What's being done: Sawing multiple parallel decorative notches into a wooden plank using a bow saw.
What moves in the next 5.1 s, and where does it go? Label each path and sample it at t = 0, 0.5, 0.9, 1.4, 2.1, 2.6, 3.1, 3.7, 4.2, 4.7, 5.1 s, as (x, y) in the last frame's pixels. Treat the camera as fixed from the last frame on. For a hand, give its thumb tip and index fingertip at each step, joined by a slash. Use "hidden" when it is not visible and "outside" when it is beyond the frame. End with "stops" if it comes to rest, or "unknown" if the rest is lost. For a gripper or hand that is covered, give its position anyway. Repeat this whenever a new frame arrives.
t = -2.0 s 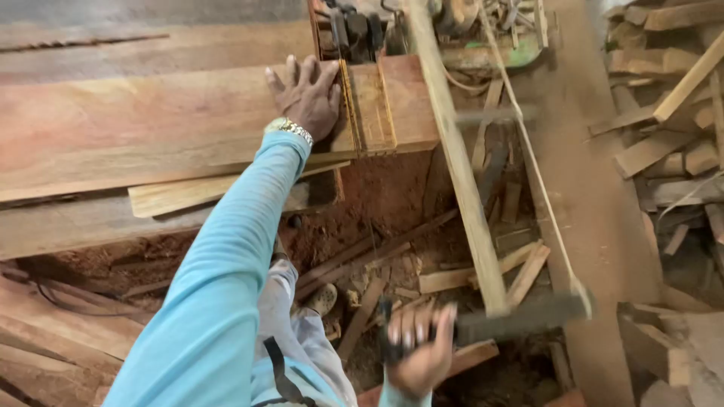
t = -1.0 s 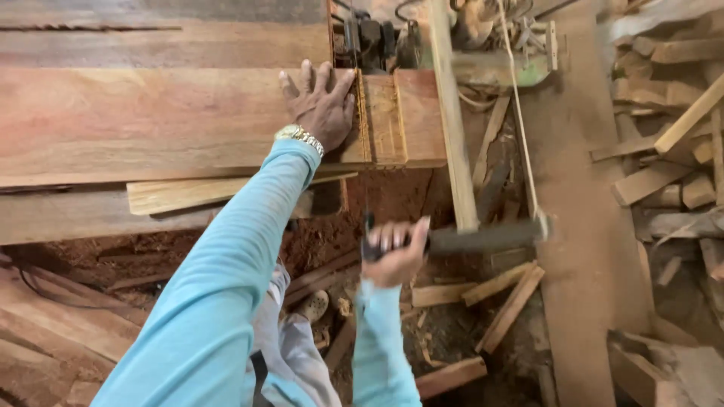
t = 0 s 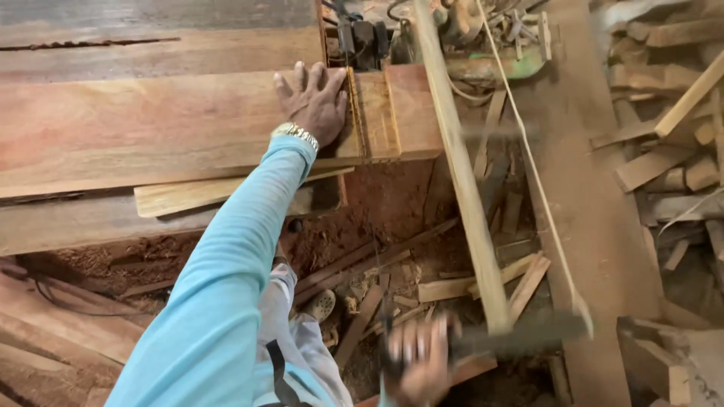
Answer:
wooden bow saw: (452, 133) (425, 68) (432, 93) (451, 157) (459, 156) (438, 117) (426, 58) (424, 44) (434, 74) (454, 149) (439, 72)
right hand: (442, 325)/(440, 333) (427, 234)/(433, 226) (429, 285)/(410, 280) (442, 358)/(446, 342) (455, 355)/(458, 343) (419, 248)/(423, 245) (422, 234)/(427, 230) (420, 212)/(424, 210) (414, 268)/(418, 261) (448, 352)/(459, 343) (436, 258)/(445, 247)

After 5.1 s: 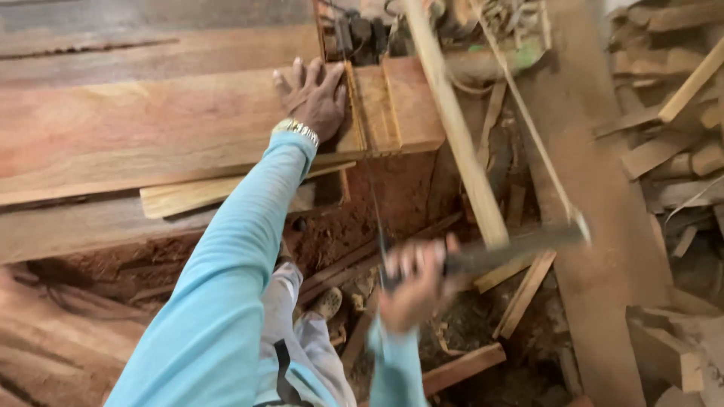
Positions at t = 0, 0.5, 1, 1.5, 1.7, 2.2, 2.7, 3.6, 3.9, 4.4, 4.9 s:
wooden bow saw: (433, 66) (423, 46) (443, 122) (466, 132) (447, 72) (465, 141) (439, 53) (432, 55) (433, 63) (433, 58) (431, 57)
left hand: (342, 87)/(341, 65) (343, 92)/(339, 69) (339, 92)/(336, 67) (348, 94)/(348, 69) (352, 97)/(351, 71) (348, 99)/(346, 72) (348, 104)/(346, 76) (361, 126)/(358, 92) (356, 127)/(361, 97) (354, 133)/(365, 109) (355, 172)/(363, 170)
right hand: (436, 253)/(445, 242) (424, 207)/(432, 204) (434, 285)/(437, 278) (476, 346)/(490, 329) (430, 245)/(457, 246) (473, 355)/(484, 351) (422, 224)/(426, 222) (426, 228)/(418, 229) (427, 231)/(413, 231) (424, 229)/(412, 229) (420, 224)/(407, 227)

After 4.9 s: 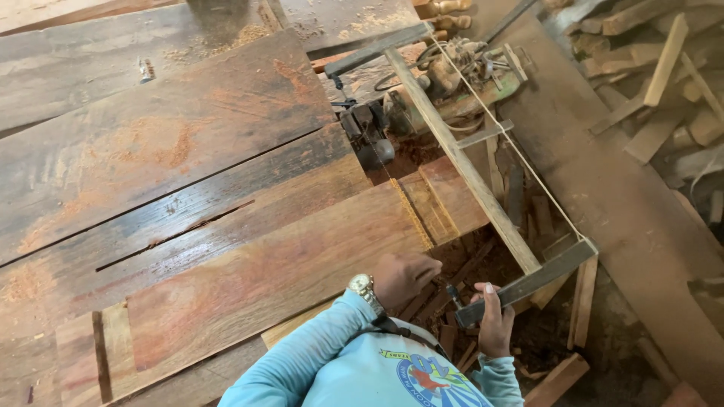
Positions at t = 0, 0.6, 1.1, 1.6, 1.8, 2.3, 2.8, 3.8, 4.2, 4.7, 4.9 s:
left hand: (435, 272)/(439, 266) outside outside outside outside outside outside (452, 391)/(459, 394) (408, 273)/(394, 294) (387, 273)/(377, 272) (383, 275)/(378, 269)

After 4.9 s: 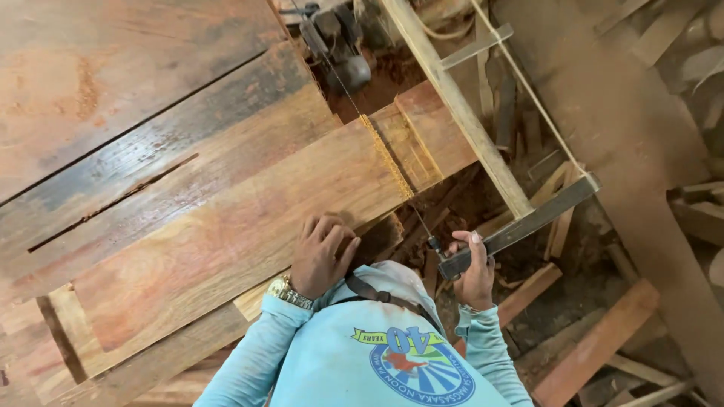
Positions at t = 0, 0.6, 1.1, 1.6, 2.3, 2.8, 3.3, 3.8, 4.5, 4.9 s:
wooden bow saw: (432, 68) (447, 66) (438, 73) (440, 70) (441, 68) (435, 88) (457, 126) (471, 139) (462, 128) (502, 178)
left hand: (357, 241)/(350, 236) (358, 238)/(365, 221) (395, 208)/(392, 180) (404, 227)/(406, 193) (392, 230)/(400, 199) (380, 222)/(358, 170) (375, 178)/(340, 152) (373, 170)/(341, 142) (374, 164)/(343, 136) (372, 162)/(341, 135)
right hand: (477, 237)/(458, 236) (484, 240)/(464, 235) (480, 243)/(462, 240) (479, 241)/(463, 237) (473, 236)/(456, 235) (471, 238)/(468, 227) (490, 239)/(487, 227) (491, 261)/(496, 246) (492, 245)/(489, 248) (538, 321)/(533, 314)

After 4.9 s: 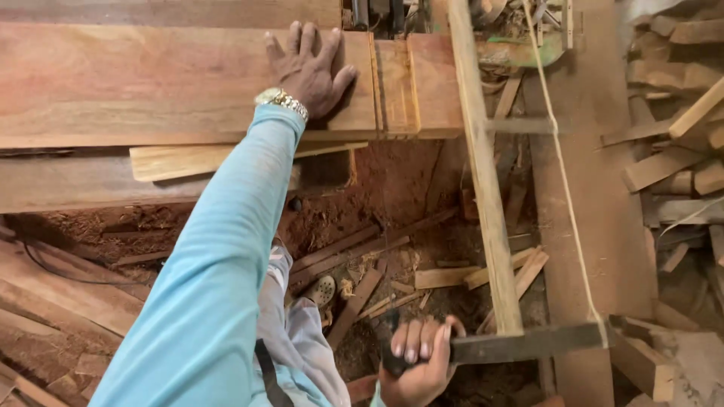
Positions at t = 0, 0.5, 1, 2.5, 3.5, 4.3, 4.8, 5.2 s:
wooden bow saw: (477, 125) (468, 41) (464, 21) (480, 47) (477, 122) (483, 32) (484, 130) (493, 95)
left hand: (351, 61)/(334, 22) (352, 51)/(334, 14) (354, 61)/(337, 21) (357, 57)/(340, 17) (355, 66)/(336, 26) (363, 68)/(344, 27) (360, 73)/(341, 32) (361, 76)/(342, 37)
right hand: (448, 319)/(446, 310) (447, 230)/(440, 236) (440, 197)/(437, 199) (455, 253)/(465, 240) (432, 298)/(426, 302) (447, 221)/(448, 220) (447, 328)/(454, 315) (467, 306)/(479, 289)

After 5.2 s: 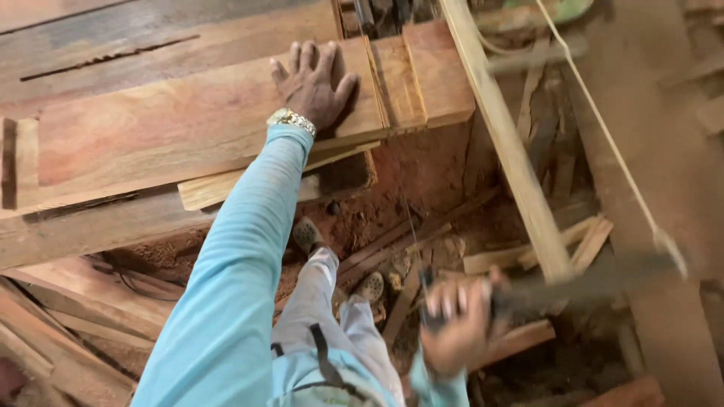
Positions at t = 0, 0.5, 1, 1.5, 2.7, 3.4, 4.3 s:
wooden bow saw: (478, 68) (455, 1) (478, 27) (499, 110) (507, 100) (498, 120) outside
left hand: (352, 75)/(329, 40) (350, 70)/(328, 36) (359, 77)/(336, 40) (358, 78)/(335, 43) (364, 85)/(342, 49) (360, 82)/(337, 47) (369, 80)/(347, 43)
right hand: (480, 294)/(493, 276) (455, 191)/(464, 187) (458, 224)/(458, 225) (490, 342)/(498, 328) (497, 343)/(515, 332) (495, 354)/(496, 349) (466, 195)/(469, 189)

